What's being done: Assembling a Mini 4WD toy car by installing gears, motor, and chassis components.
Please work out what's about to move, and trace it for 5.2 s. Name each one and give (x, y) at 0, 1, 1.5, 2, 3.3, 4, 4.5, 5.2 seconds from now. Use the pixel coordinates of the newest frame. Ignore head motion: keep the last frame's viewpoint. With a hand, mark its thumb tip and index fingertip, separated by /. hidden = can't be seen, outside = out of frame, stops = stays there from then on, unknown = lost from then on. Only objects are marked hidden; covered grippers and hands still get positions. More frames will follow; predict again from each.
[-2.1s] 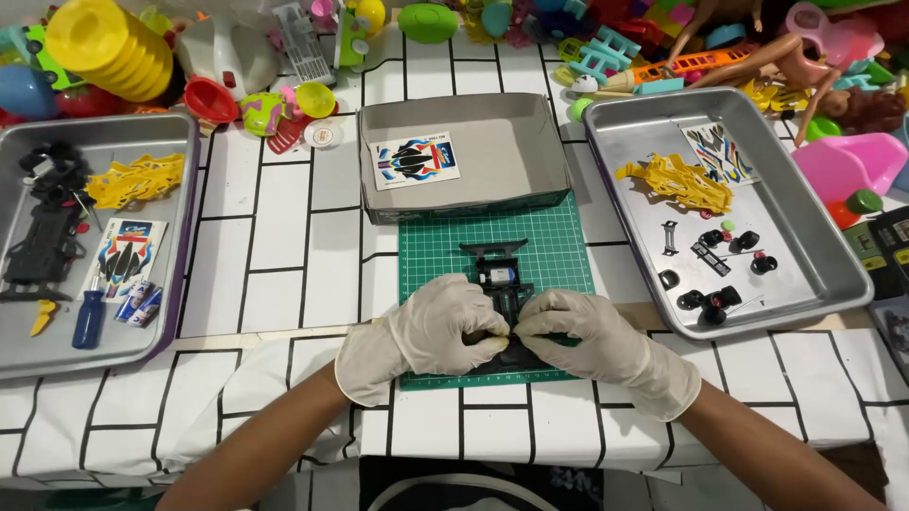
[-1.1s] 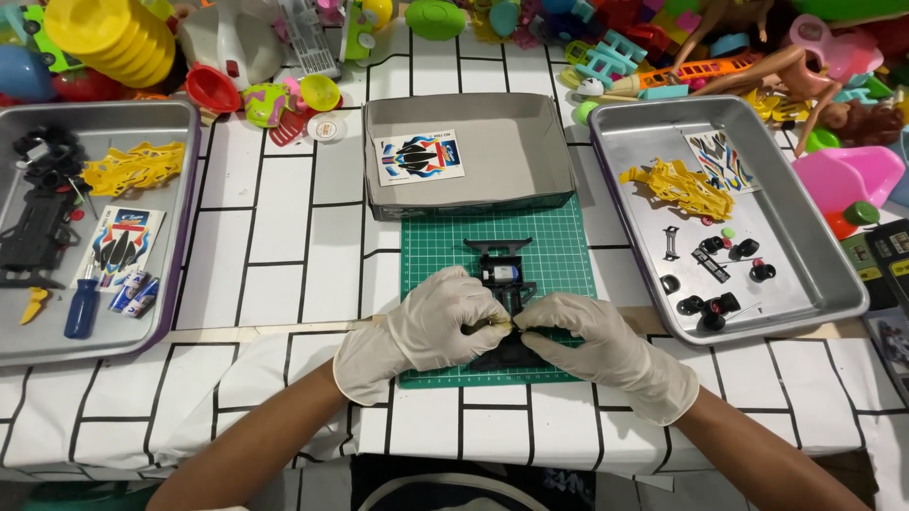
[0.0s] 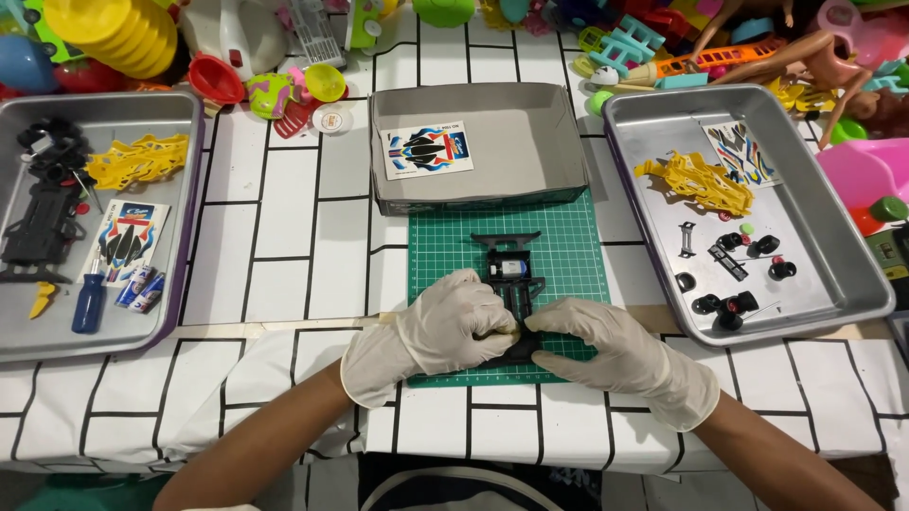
blue and white AA battery: (149, 292) (149, 292) (149, 292) (149, 292) (151, 288) (401, 279) (566, 302) (560, 258)
blue and white AA battery: (135, 285) (135, 285) (135, 285) (135, 285) (114, 306) (338, 295) (523, 285) (486, 276)
left hand: (510, 339)/(494, 337) (509, 338)/(503, 332) (506, 339)/(503, 329) (505, 339)/(502, 331) (147, 304)/(118, 281) (398, 296)/(384, 281) (531, 309)/(511, 271) (510, 367)/(482, 242)
right hand: (535, 362)/(531, 325) (536, 360)/(529, 329) (546, 336)/(547, 314) (562, 306)/(561, 301) (559, 307)/(548, 294) (563, 301)/(560, 285) (565, 305)/(572, 289) (571, 272)/(554, 236)

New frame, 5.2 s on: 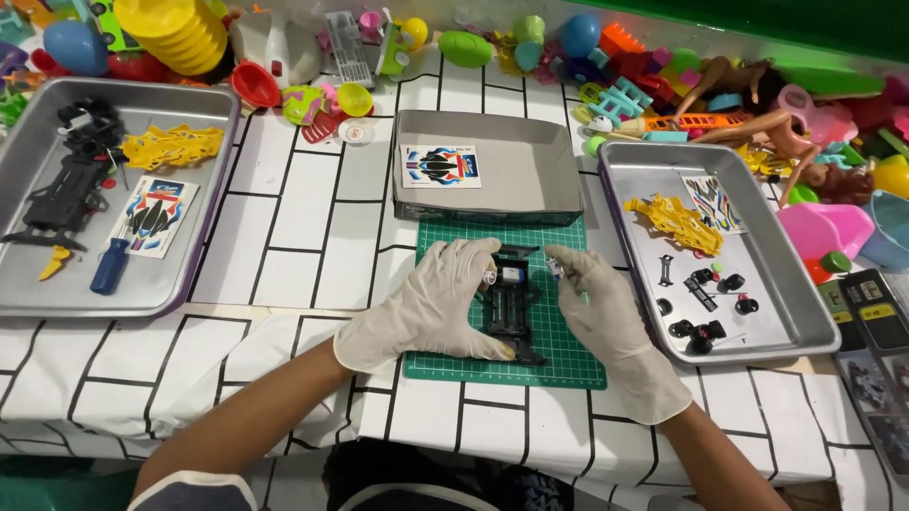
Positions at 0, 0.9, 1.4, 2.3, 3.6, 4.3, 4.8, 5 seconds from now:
blue and white AA battery: (555, 268) (510, 279) (513, 277) (512, 273) (534, 281) (549, 314) (581, 339) (581, 339)
blue and white AA battery: (490, 275) (488, 276) (489, 276) (490, 275) (491, 276) (492, 280) (540, 292) (551, 302)
left hand: (503, 365)/(486, 250) (502, 353)/(482, 267) (500, 351)/(480, 266) (502, 353)/(480, 271) (498, 333)/(480, 275) (502, 331)/(485, 263) (533, 309)/(551, 272) (543, 315)/(557, 264)
right hand: (563, 285)/(550, 252) (514, 307)/(514, 279) (514, 307)/(512, 278) (514, 313)/(515, 268) (512, 324)/(515, 274) (517, 320)/(524, 276) (531, 320)/(549, 290) (533, 316)/(554, 282)

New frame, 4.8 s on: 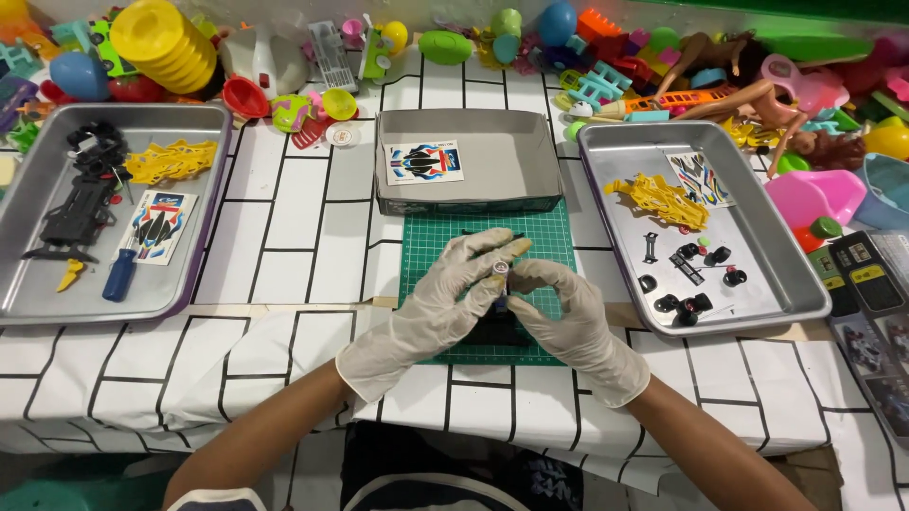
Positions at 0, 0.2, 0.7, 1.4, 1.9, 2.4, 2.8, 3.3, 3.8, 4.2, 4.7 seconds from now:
black toy car chassis with motor: (496, 302) (496, 302) (490, 288) (487, 278) (499, 270) (506, 269) (516, 277) (511, 290) stops
blue and white AA battery: (501, 301) (501, 301) (501, 301) (501, 301) (501, 301) (501, 301) (501, 259) (501, 280) (502, 286) (498, 289) (501, 279)
blue and white AA battery: (500, 268) (513, 277) (486, 288) (486, 287) (512, 273) (514, 259) (521, 266) (514, 280) stops
left hand: (502, 288)/(520, 253) (513, 294)/(527, 245) (474, 273)/(477, 232) (455, 254)/(429, 255) (487, 262)/(483, 243) (500, 259)/(490, 266) (506, 270)/(509, 241) (501, 254)/(490, 271) (507, 260)/(502, 270) (506, 264)/(504, 268) (509, 268)/(508, 266)
right hand: (509, 302)/(522, 271) (509, 297)/(525, 262) (494, 310)/(493, 295) (504, 308)/(502, 296) (526, 282)/(528, 259) (521, 275)/(527, 250) (526, 267)/(543, 240) (514, 282)/(520, 250) stops

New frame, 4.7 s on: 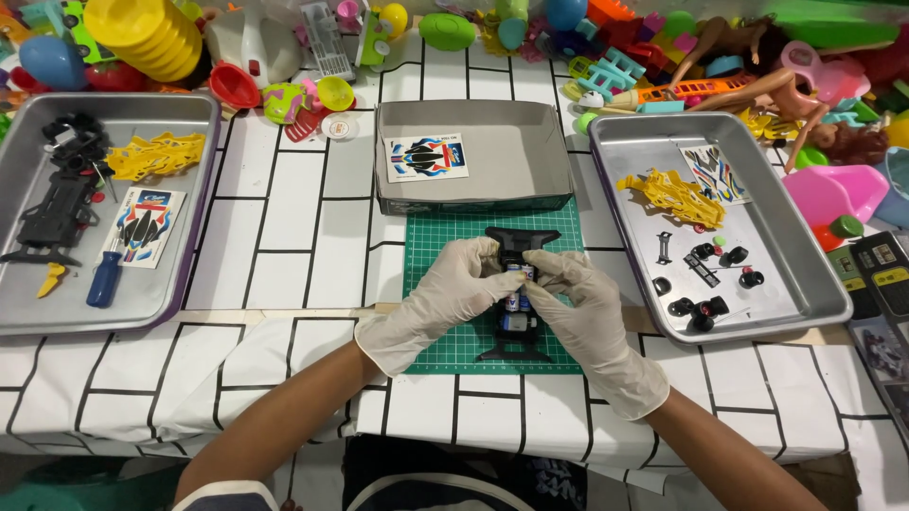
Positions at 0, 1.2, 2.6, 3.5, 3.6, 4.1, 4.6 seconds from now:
left hand: (521, 275)/(520, 272) (526, 291)/(530, 269) (512, 260)/(521, 264) (530, 295)/(532, 265) (531, 294)/(531, 265) (529, 300)/(530, 268) (528, 301)/(528, 266)

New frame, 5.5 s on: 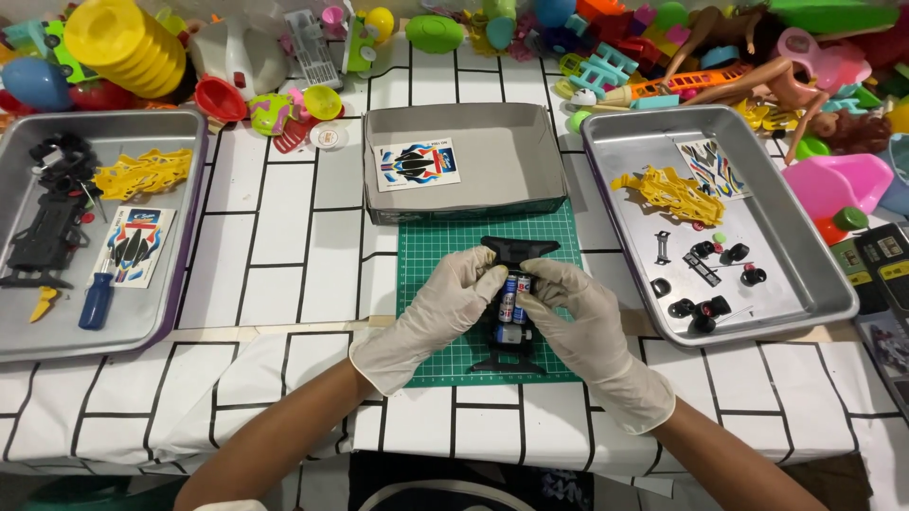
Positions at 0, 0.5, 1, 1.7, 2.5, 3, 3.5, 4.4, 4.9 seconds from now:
left hand: (506, 270)/(508, 285) (501, 271)/(514, 277) (499, 269)/(503, 282) (509, 281)/(519, 282) (518, 300)/(508, 286) (518, 301)/(517, 281) (516, 301)/(519, 281) (517, 300)/(516, 282) (512, 282)/(514, 270)
right hand: (519, 303)/(526, 266) (516, 300)/(519, 267) (513, 301)/(518, 265) (519, 305)/(522, 276) (516, 340)/(522, 276) (510, 343)/(522, 278) (512, 344)/(524, 280) (509, 347)/(522, 279) (509, 334)/(529, 253)

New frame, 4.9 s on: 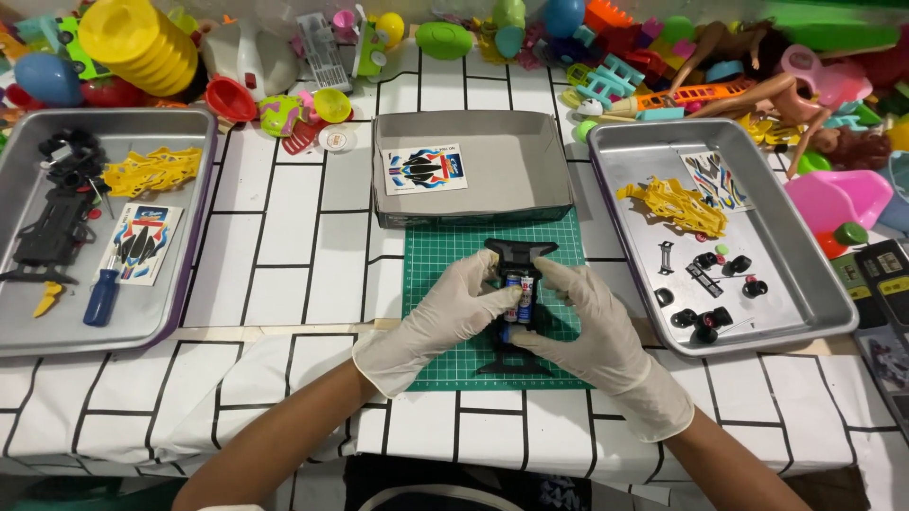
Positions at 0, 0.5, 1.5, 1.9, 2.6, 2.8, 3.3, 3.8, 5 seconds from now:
black toy car chassis with motor: (517, 308) (511, 306) (508, 313) (518, 323) (517, 327) (518, 328) (518, 331) (522, 311) (525, 317)
blue and white AA battery: (511, 297) (502, 296) (500, 315) (527, 280) (142, 256) (110, 289) (114, 297) stops
blue and white AA battery: (525, 299) (515, 296) (512, 320) (532, 291) (334, 303) (276, 307) (126, 316) stops
left hand: (520, 289)/(521, 277) (499, 268)/(501, 281) (501, 272)/(497, 268) (504, 281)/(478, 273) (157, 262)/(142, 272) (126, 302)/(99, 306) (460, 307)/(446, 306) (526, 275)/(522, 268) (518, 276)/(517, 273)
right hand: (515, 341)/(538, 260) (502, 316)/(507, 271) (506, 319)/(513, 301) (545, 282)/(547, 258) (548, 274)/(546, 256) (540, 285)/(542, 274) (535, 301)/(543, 283) (547, 292)/(546, 274) (616, 259)/(616, 238)

